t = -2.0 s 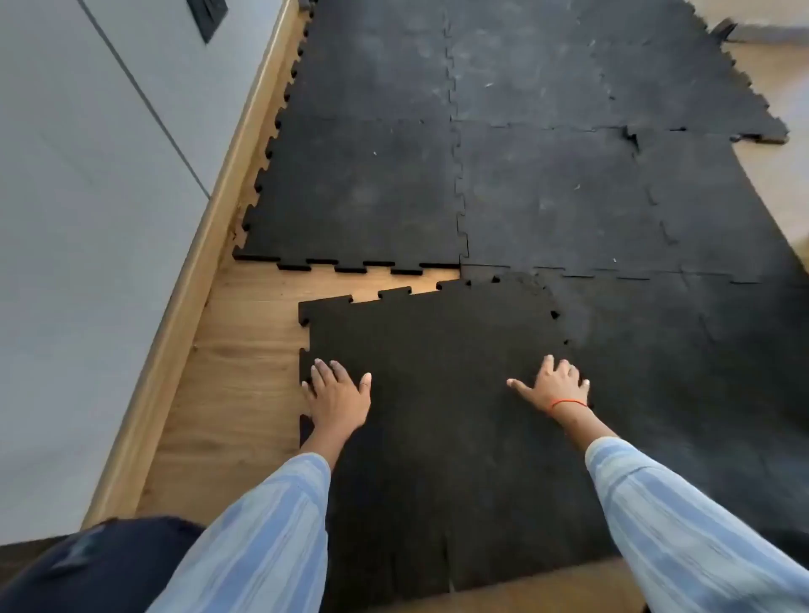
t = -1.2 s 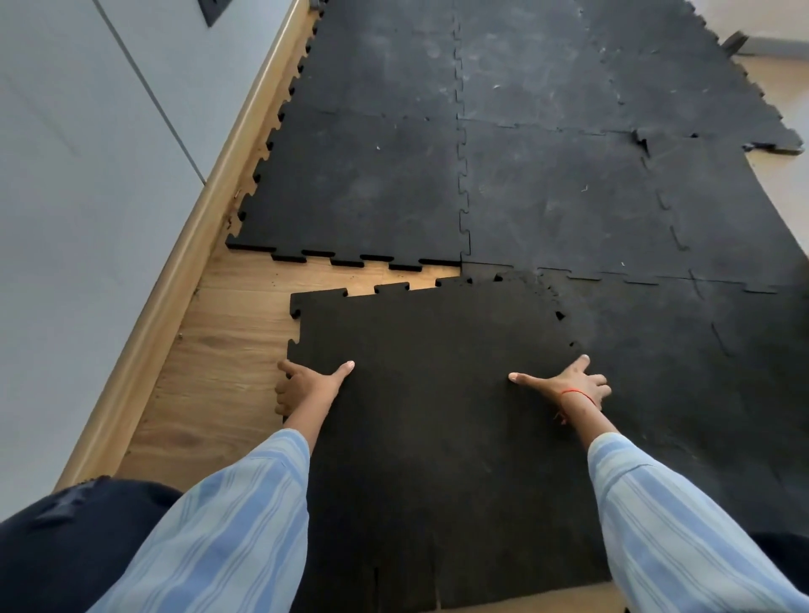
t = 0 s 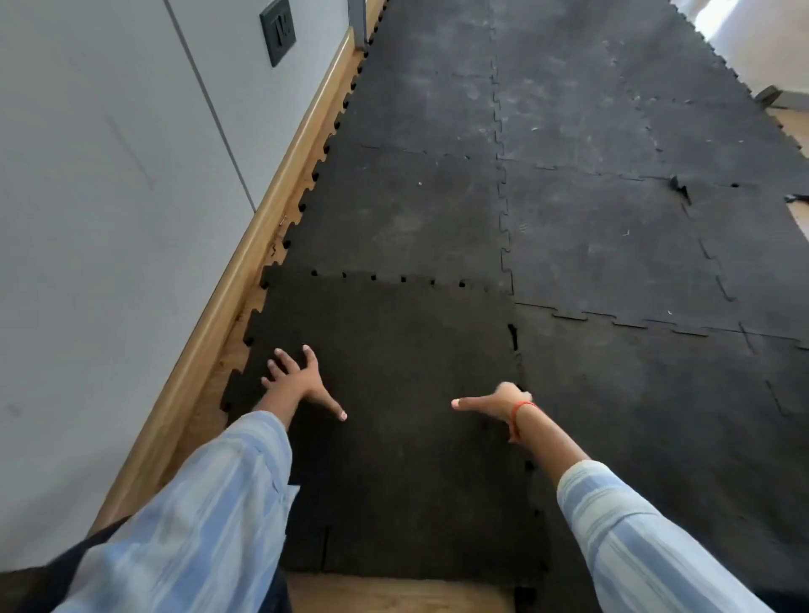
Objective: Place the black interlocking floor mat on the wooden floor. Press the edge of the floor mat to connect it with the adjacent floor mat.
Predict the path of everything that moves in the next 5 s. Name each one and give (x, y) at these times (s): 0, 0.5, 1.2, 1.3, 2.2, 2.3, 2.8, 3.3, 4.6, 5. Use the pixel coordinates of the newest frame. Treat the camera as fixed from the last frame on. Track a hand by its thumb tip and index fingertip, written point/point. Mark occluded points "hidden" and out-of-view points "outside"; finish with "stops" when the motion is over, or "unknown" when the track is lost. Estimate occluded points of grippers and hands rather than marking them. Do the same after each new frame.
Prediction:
black interlocking floor mat tile: (386, 409) (376, 409) (386, 402) (391, 400) (377, 403) (379, 409) (382, 403) (388, 403) (380, 395) (378, 394)
left hand: (345, 409)/(301, 345) (378, 425)/(345, 381) (380, 392)/(349, 388) (384, 377)/(352, 376) (323, 326)/(264, 295) (325, 330)/(271, 296) (378, 346)/(335, 298) (368, 331)/(345, 274) (359, 337)/(365, 285) (359, 338)/(365, 287)
right hand: (450, 402)/(493, 399) (444, 438)/(466, 428) (415, 419)/(427, 370) (409, 412)/(427, 373) (464, 364)/(519, 345) (462, 371)/(522, 354) (459, 342)/(522, 340) (459, 339)/(521, 347) (415, 357)/(423, 289) (420, 355)/(416, 285)

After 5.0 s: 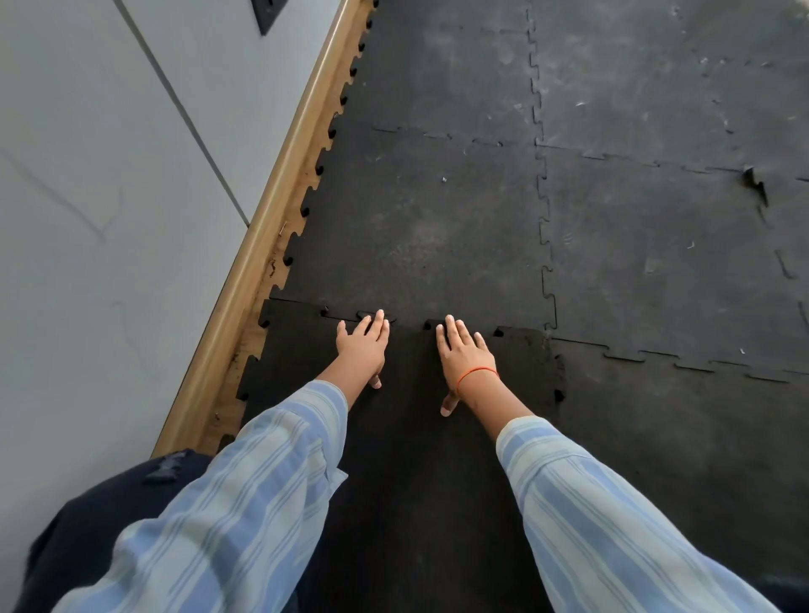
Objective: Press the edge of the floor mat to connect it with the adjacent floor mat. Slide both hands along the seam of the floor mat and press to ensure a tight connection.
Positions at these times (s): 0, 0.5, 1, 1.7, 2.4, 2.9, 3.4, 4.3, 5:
left hand: (375, 383)/(382, 317) (395, 359)/(410, 320) (413, 368)/(429, 324) (398, 362)/(375, 316) (372, 363)/(322, 308) (442, 417)/(428, 335) (447, 418)/(442, 335) (446, 416)/(460, 327) (445, 419)/(460, 344)
right hand: (448, 409)/(443, 321) (446, 409)/(442, 318) (442, 404)/(449, 315) (451, 411)/(475, 332) (449, 411)/(475, 337) (464, 404)/(523, 332) (475, 395)/(513, 328) (472, 398)/(507, 332) (500, 399)/(554, 376)

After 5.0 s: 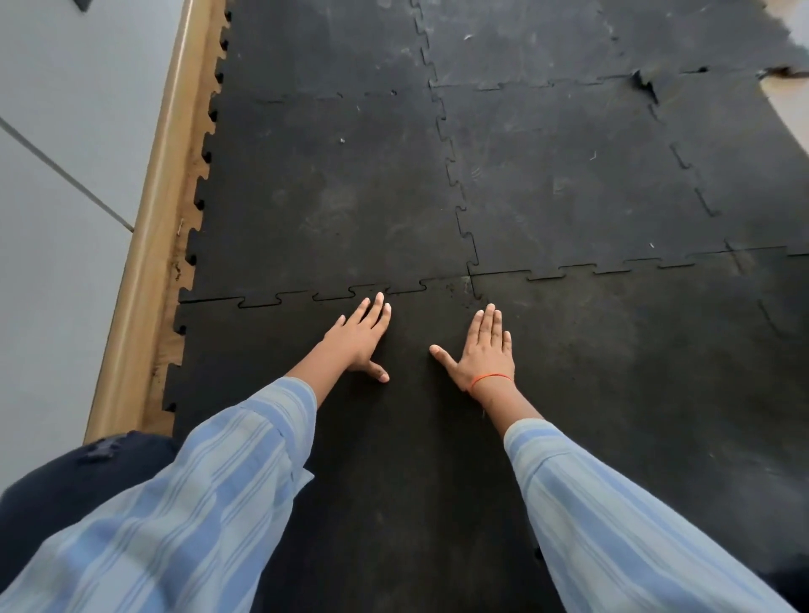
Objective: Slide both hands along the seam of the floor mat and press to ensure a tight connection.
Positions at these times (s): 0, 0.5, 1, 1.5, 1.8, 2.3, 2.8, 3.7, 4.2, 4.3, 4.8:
left hand: (386, 378)/(387, 302) (429, 363)/(416, 318) (428, 360)/(417, 317) (428, 361)/(417, 317) (463, 366)/(456, 323) (470, 365)/(465, 322) (473, 364)/(467, 323) (505, 421)/(499, 374) (505, 420)/(498, 374) (505, 420)/(499, 373) (503, 402)/(512, 365)
right hand: (434, 345)/(483, 311) (465, 371)/(500, 339) (516, 348)/(547, 327) (510, 351)/(533, 325) (516, 381)/(540, 360) (520, 395)/(538, 374) (545, 449)/(557, 438) (560, 516)/(570, 486) (550, 531)/(563, 510) (543, 523)/(557, 501) (507, 496)/(532, 460)

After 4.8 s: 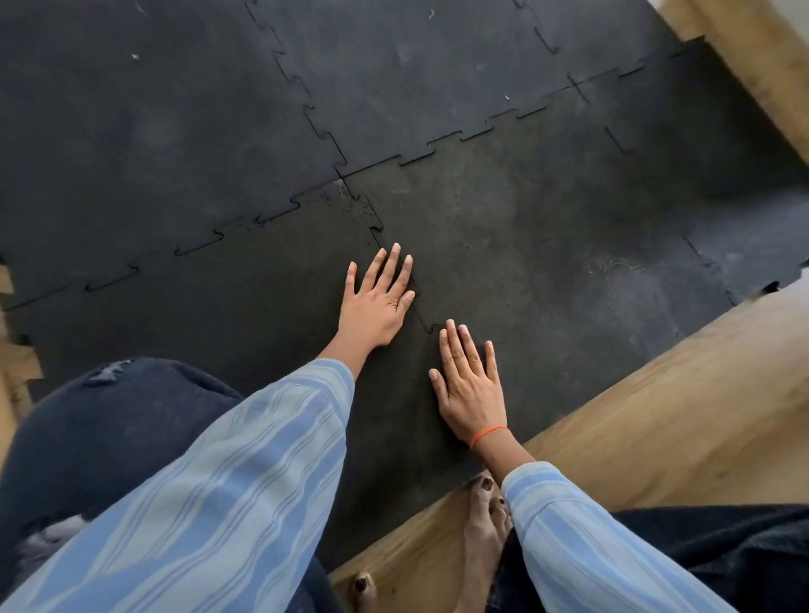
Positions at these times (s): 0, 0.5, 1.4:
left hand: (409, 289)/(407, 252) (363, 252)/(350, 217) (278, 251)/(245, 211)
right hand: (436, 368)/(450, 330) (395, 315)/(398, 277) (314, 237)/(307, 193)

